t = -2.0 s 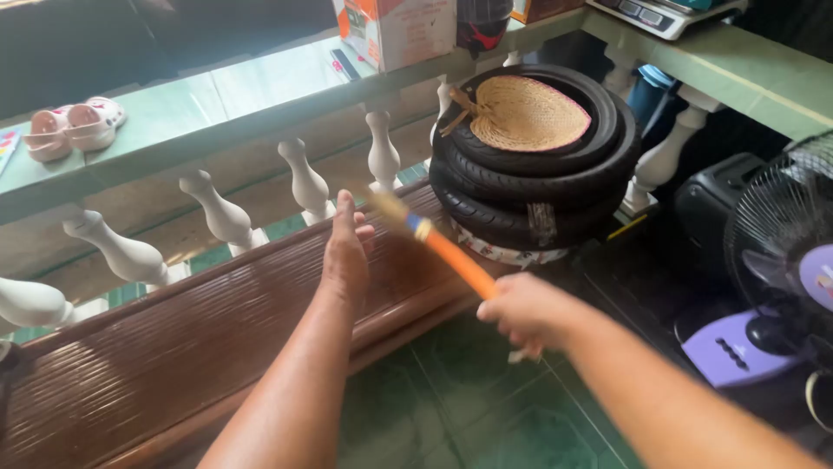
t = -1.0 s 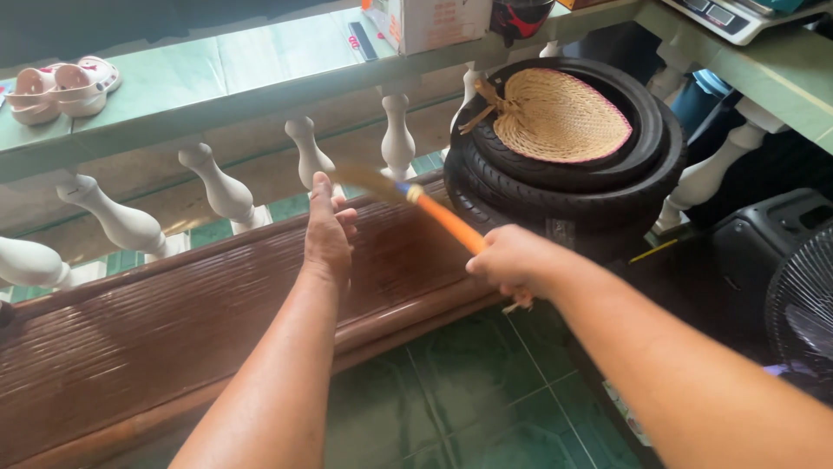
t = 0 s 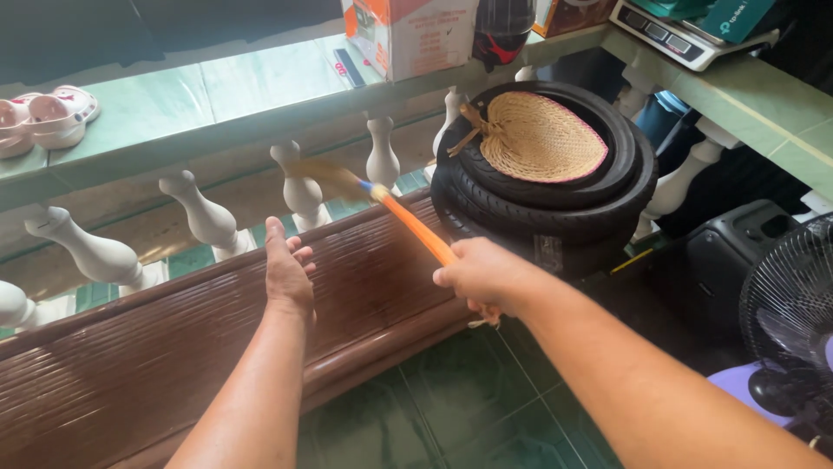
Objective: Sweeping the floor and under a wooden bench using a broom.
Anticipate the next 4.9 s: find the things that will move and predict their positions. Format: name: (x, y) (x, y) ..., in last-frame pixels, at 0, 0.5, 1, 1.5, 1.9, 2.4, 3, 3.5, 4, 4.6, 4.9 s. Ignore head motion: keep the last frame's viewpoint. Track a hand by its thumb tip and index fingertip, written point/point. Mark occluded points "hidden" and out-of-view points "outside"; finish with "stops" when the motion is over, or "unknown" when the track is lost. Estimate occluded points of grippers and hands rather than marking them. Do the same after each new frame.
grass broom with orange handle: (394, 206) (331, 292) (407, 192) (375, 293) (335, 226) (404, 258) (332, 241) (394, 265) (292, 236) (356, 266) (248, 281)
left hand: (270, 223)/(302, 237) (276, 224)/(306, 238) (271, 217)/(300, 231) (281, 221)/(306, 233) (264, 223)/(290, 238) (265, 225)/(292, 242) (250, 223)/(270, 230) (233, 228)/(267, 243) (224, 221)/(254, 228) (169, 274)/(205, 283) (154, 282)/(193, 294)
right hand: (436, 277)/(446, 280) (416, 341)/(408, 337) (447, 269)/(456, 263) (428, 352)/(439, 349) (458, 260)/(450, 259) (436, 314)/(447, 318) (402, 303)/(399, 298) (421, 314)/(433, 317) (392, 278)/(387, 276) (384, 315)/(388, 320) (345, 312)/(343, 311)

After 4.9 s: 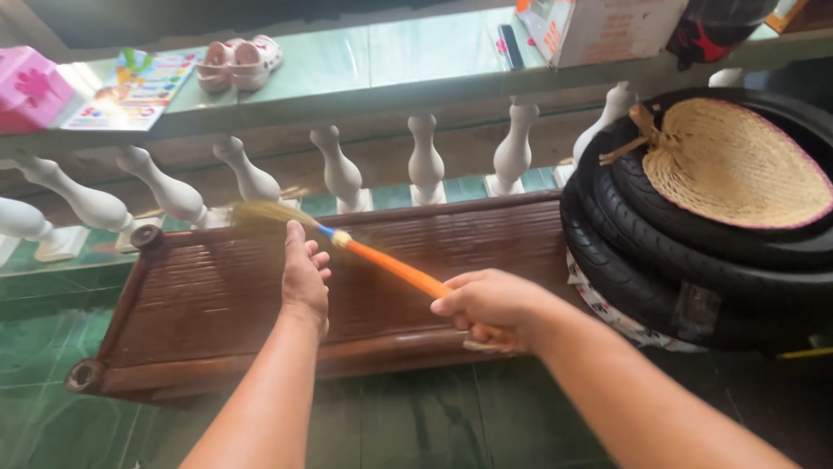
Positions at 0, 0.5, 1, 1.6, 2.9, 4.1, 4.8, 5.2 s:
grass broom with orange handle: (361, 249) (471, 185) (310, 230) (377, 148) (416, 132) (400, 161) (407, 158) (381, 143)
left hand: (291, 227)/(318, 242) (274, 205)/(306, 220) (258, 177)/(292, 195) (250, 148)/(278, 168) (313, 119)/(321, 140) (296, 114)/(310, 135) (308, 112)/(320, 134) (314, 116)/(326, 137)
right hand: (438, 306)/(437, 303) (497, 236)/(505, 239) (390, 264)/(390, 264) (479, 147)/(488, 147) (446, 160)/(448, 163) (432, 171)/(435, 175) (453, 183)/(457, 186) (436, 162)/(445, 175)

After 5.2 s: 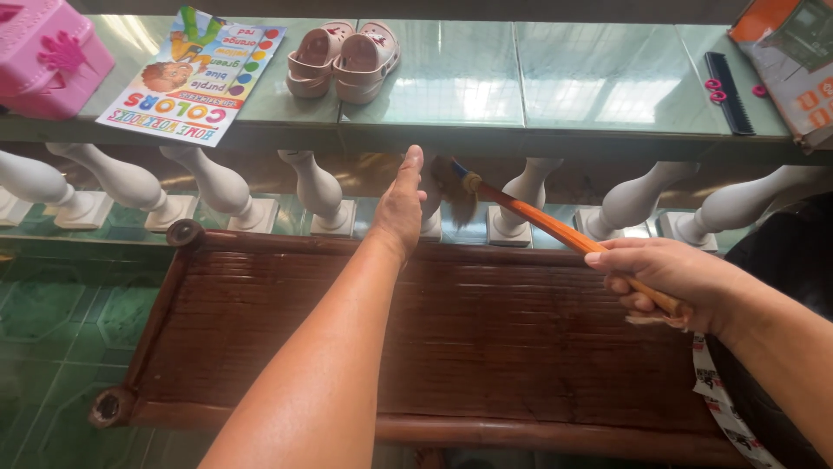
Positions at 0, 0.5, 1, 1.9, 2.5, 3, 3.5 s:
grass broom with orange handle: (500, 198) (526, 219) (503, 314) (158, 376) (120, 462) (303, 400) outside
left hand: (416, 149)/(413, 163) (377, 176)/(382, 178) (316, 297)/(329, 268) outside/(105, 441) outside/(102, 460) outside/(127, 432) outside
right hand: (587, 253)/(588, 267) (612, 293)/(611, 293) (536, 408)/(544, 402) outside outside outside outside

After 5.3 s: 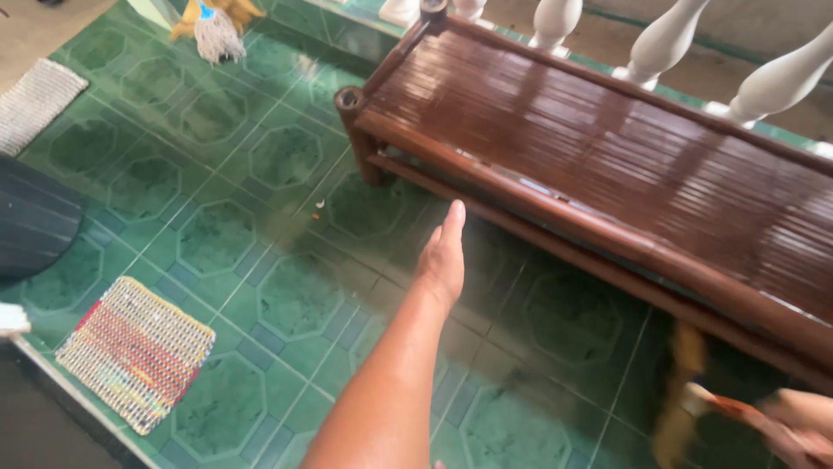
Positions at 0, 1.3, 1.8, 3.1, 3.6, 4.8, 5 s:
grass broom with orange handle: (716, 403) (417, 232) (348, 157) outside outside (276, 293) outside
left hand: (456, 204)/(454, 218) (321, 208)/(336, 220) (306, 266)/(314, 278) outside outside outside outside
right hand: (787, 410)/(774, 419) (447, 245)/(453, 247) (478, 205)/(477, 204) (387, 370)/(388, 354) outside (361, 237)/(346, 228) (403, 335)/(396, 331)

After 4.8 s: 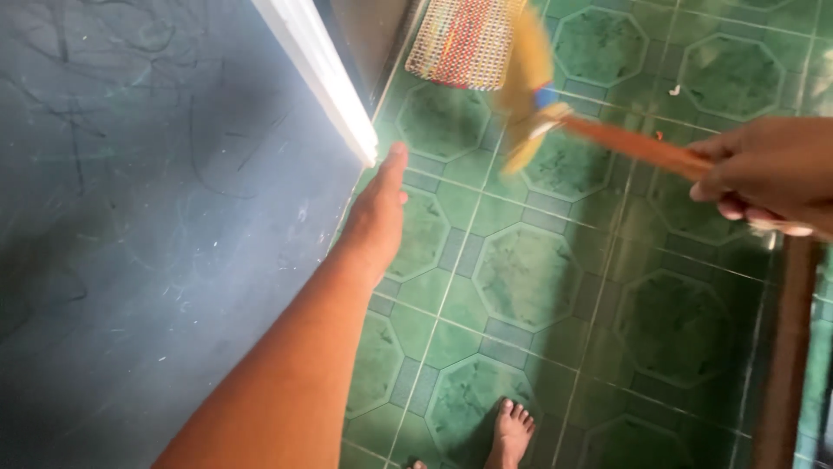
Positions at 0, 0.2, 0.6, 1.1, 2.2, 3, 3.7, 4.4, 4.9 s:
grass broom with orange handle: (582, 128) (445, 274) (459, 370) (638, 180) (614, 203) (499, 228) (701, 86) (601, 207) (765, 76)
left hand: (396, 153)/(397, 157) (387, 154)/(386, 163) (386, 165)/(384, 171) (464, 133)/(450, 142) (533, 101)/(507, 111) (562, 58)/(549, 60) (555, 46)/(540, 60) (593, 26)/(572, 47) (660, 11)/(624, 36)
right hand: (701, 199)/(697, 175) (618, 295)/(601, 280) (544, 377)/(544, 377) (730, 229)/(721, 211) (679, 252)/(665, 250) (557, 261)/(562, 268) (753, 178)/(756, 161) (710, 223)/(699, 225) (815, 173)/(816, 142)

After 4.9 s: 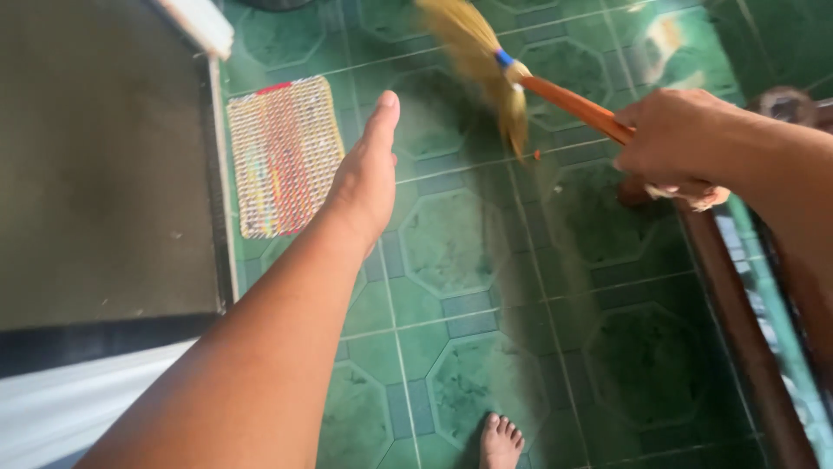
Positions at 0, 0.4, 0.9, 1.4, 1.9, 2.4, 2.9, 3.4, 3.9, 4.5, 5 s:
grass broom with orange handle: (538, 86) (422, 169) (476, 194) (452, 115) (487, 195) (438, 96) (451, 186) (513, 17) (404, 169) (467, 8) (364, 117)
left hand: (389, 103)/(386, 111) (397, 82)/(397, 92) (397, 83)/(402, 112) (393, 90)/(407, 86) (393, 89)/(404, 111) (364, 75)/(377, 89) (395, 77)/(404, 100) (423, 69)/(424, 90) (396, 94)/(399, 115) (357, 120)/(363, 133) (336, 112)/(345, 125)
right hand: (632, 166)/(617, 126) (561, 213)/(553, 192) (569, 220)/(568, 204) (601, 200)/(602, 182) (589, 237)/(586, 230) (551, 183)/(559, 161) (530, 233)/(531, 228) (585, 161)/(607, 127) (505, 225)/(505, 222) (544, 139)/(569, 110) (450, 174)/(456, 171)

